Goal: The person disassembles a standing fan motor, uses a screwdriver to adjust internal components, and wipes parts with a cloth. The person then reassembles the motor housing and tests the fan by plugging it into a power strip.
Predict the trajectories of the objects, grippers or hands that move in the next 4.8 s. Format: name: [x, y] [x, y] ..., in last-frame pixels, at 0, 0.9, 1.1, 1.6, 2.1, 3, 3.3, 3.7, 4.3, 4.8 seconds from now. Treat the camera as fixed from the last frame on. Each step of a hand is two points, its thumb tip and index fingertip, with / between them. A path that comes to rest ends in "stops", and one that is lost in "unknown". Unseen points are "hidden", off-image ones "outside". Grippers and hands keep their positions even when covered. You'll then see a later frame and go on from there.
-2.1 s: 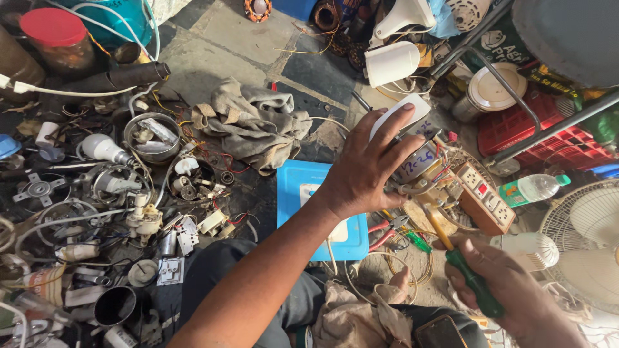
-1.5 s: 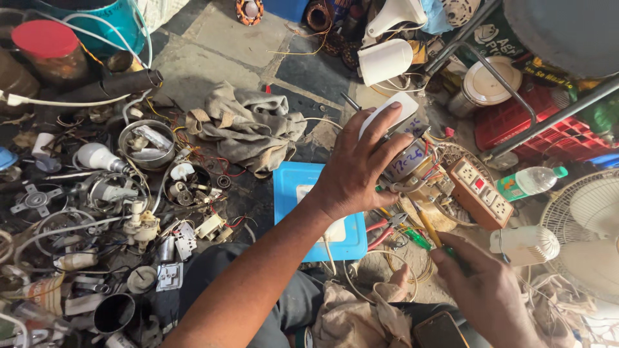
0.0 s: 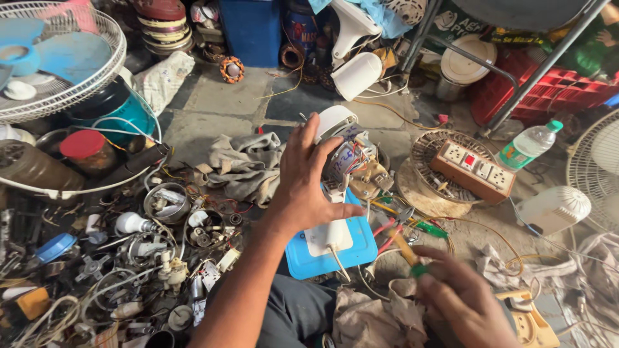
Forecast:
green-handled screwdriver with yellow shaft: [416, 266] [407, 207] [409, 209] [404, 209] [407, 200] [422, 200] [423, 199] [418, 213] [417, 198] [421, 214]
left hand: [359, 209]/[336, 135] [362, 193]/[332, 133] [362, 194]/[333, 133] [361, 193]/[333, 132] [367, 192]/[336, 134] [375, 190]/[342, 136] [376, 189]/[343, 136] [376, 193]/[346, 137] [380, 196]/[351, 137] [381, 197]/[350, 137]
right hand: [424, 276]/[414, 252] [409, 223]/[414, 200] [412, 225]/[417, 202] [406, 224]/[411, 201] [411, 206]/[423, 205] [418, 207]/[441, 207] [414, 208]/[435, 204] [420, 194]/[411, 196] [414, 212]/[421, 201] [405, 215]/[404, 214]

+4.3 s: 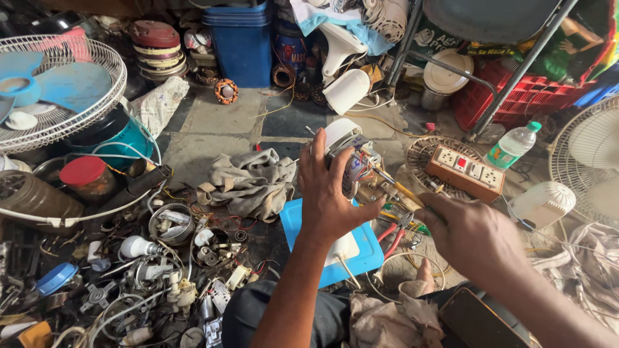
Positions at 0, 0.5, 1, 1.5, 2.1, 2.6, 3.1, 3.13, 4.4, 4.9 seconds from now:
table fan with exposed motor and blue base: [355, 168] [354, 166] [350, 166] [325, 178] [319, 177] [321, 174] [321, 175] [323, 175] [323, 173] [334, 173]
green-handled screwdriver with yellow shaft: [418, 201] [422, 216] [410, 207] [391, 254] [353, 251] [359, 241] [365, 245] [365, 245] [376, 234] [382, 215]
left hand: [382, 202]/[351, 147] [383, 202]/[350, 147] [378, 201]/[346, 147] [322, 213]/[311, 150] [319, 213]/[303, 148] [326, 212]/[306, 147] [330, 214]/[306, 151] [330, 214]/[306, 151] [332, 213]/[310, 152] [344, 211]/[323, 150]
right hand: [417, 214]/[421, 204] [408, 219]/[406, 218] [415, 208]/[416, 227] [393, 258]/[385, 243] [348, 256]/[346, 234] [359, 245]/[355, 232] [371, 230]/[358, 239] [370, 230]/[358, 238] [374, 227]/[377, 217] [384, 244]/[384, 214]

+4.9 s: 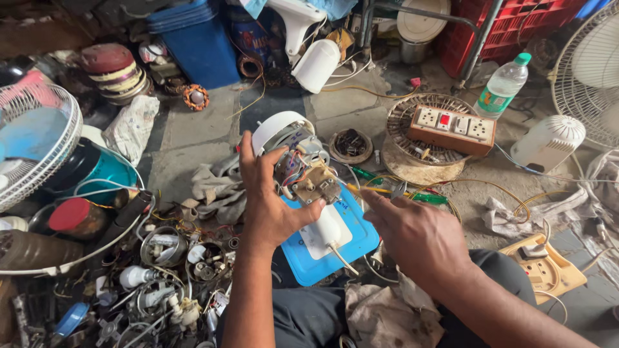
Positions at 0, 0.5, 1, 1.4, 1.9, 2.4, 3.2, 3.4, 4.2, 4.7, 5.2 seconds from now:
table fan with exposed motor and blue base: [302, 166] [309, 165] [320, 167] [323, 155] [326, 153] [329, 152] [328, 155] [329, 151] [321, 122] stops
green-handled screwdriver with yellow shaft: [366, 197] [394, 215] [387, 208] [392, 201] [386, 197] [410, 193] [399, 215] [406, 236] [384, 174] [373, 159] [371, 159]
left hand: [323, 202]/[283, 145] [342, 197]/[294, 144] [322, 115]/[296, 92] [320, 114]/[306, 106] [320, 113]/[305, 105] [325, 113]/[308, 102] [320, 111]/[306, 107] [319, 108]/[304, 104] [306, 83]/[289, 83] stops
right hand: [372, 228]/[368, 195] [401, 200]/[385, 200] [386, 220]/[380, 196] [391, 215]/[384, 188] [388, 214]/[382, 188] [402, 189]/[390, 173] [400, 232]/[391, 201] [408, 244]/[397, 214] [386, 185]/[379, 163] [391, 176]/[372, 158] [394, 175]/[371, 160]

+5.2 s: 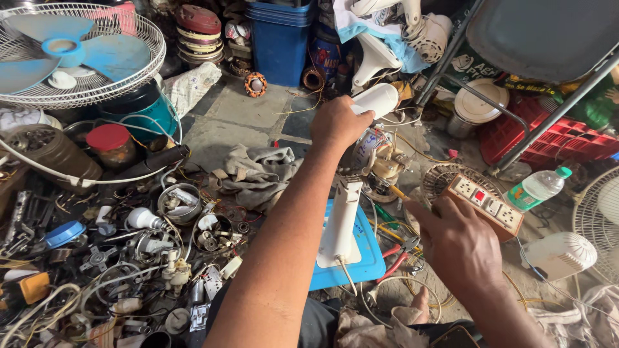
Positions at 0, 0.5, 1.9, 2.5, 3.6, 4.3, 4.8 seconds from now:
table fan with exposed motor and blue base: [368, 153] [370, 153] [357, 174] [320, 173] [345, 173] [352, 174] [349, 180]
green-handled screwdriver with yellow shaft: [406, 202] [410, 214] [394, 275] [357, 253] [409, 252] outside outside
left hand: [372, 115]/[354, 109] [374, 116]/[356, 110] [368, 138]/[356, 128] [332, 141]/[329, 130] [314, 114]/[312, 114] [311, 137]/[318, 134] [322, 129]/[333, 139]
right hand: [421, 225]/[407, 202] [410, 225]/[409, 203] [395, 274]/[383, 271] [342, 259]/[341, 240] [404, 258]/[393, 261] [366, 329]/[363, 324] [363, 323]/[363, 318]

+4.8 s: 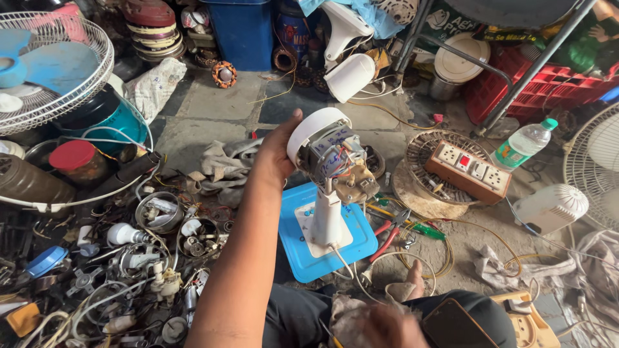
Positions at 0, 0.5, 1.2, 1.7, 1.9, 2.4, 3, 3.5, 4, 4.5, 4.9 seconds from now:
table fan with exposed motor and blue base: [334, 162] [335, 161] [340, 158] [344, 156] [344, 159] [352, 153] [353, 154] [356, 152] [360, 149] stops
left hand: [298, 113]/[311, 122] [295, 118]/[302, 120] [321, 168]/[325, 166] [330, 163]/[335, 165] [339, 157]/[341, 155] [356, 151]/[357, 147] [349, 142]/[355, 140] [359, 145]/[360, 139] [367, 145]/[370, 149] [370, 145]/[372, 148] [365, 147]/[369, 150]
right hand: [364, 303]/[363, 297] [370, 201]/[375, 164] [383, 217]/[391, 196] [378, 154]/[373, 139] [352, 153]/[345, 146] [373, 148]/[369, 136] [371, 152]/[363, 145] [374, 152]/[364, 144] [377, 142]/[381, 134] [401, 147]/[381, 129] [388, 152]/[374, 141]

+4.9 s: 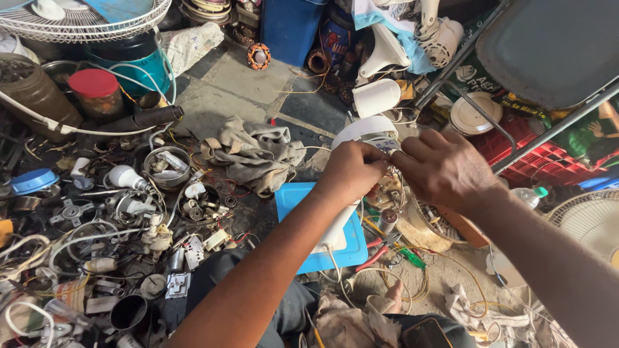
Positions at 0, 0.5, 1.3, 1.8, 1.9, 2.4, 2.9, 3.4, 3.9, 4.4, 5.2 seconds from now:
table fan with exposed motor and blue base: [379, 166] [379, 166] [379, 165] [379, 166] [380, 168] [370, 168] [353, 171] [359, 168] [362, 164] stops
roll of green electrical tape: hidden hidden hidden [298, 347] [298, 347] [298, 347] [298, 347] [289, 346] [340, 281] [345, 281] hidden
left hand: [384, 163]/[386, 167] [390, 163]/[392, 166] [388, 162]/[390, 163] [385, 161]/[389, 161] [385, 162]/[388, 162] [376, 163]/[368, 164] [362, 149]/[349, 153] [368, 139]/[355, 142] [331, 288]/[330, 258] [329, 299]/[334, 260] [302, 264]/[301, 255]
right hand: [406, 173]/[397, 160] [416, 172]/[405, 153] [400, 169]/[404, 157] [400, 159]/[403, 152] [409, 169]/[407, 157] [394, 158]/[399, 167] [426, 240]/[426, 241] outside [332, 305]/[332, 292] [335, 307]/[335, 289] outside

